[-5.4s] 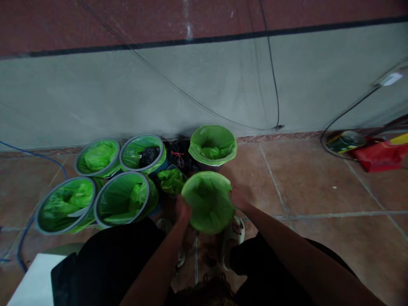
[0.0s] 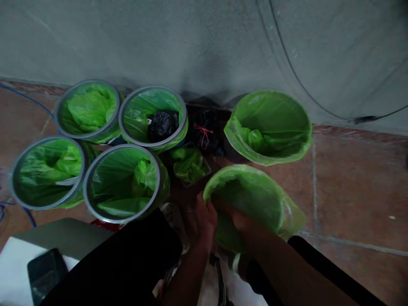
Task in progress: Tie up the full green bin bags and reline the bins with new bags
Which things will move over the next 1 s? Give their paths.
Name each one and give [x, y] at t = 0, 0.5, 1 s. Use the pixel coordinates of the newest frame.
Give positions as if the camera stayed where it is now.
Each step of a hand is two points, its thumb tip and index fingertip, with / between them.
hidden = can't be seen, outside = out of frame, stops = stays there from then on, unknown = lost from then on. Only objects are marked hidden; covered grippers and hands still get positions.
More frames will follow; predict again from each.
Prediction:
left hand: [208, 201]/[206, 191] [208, 201]/[206, 191] [218, 195]/[196, 180]

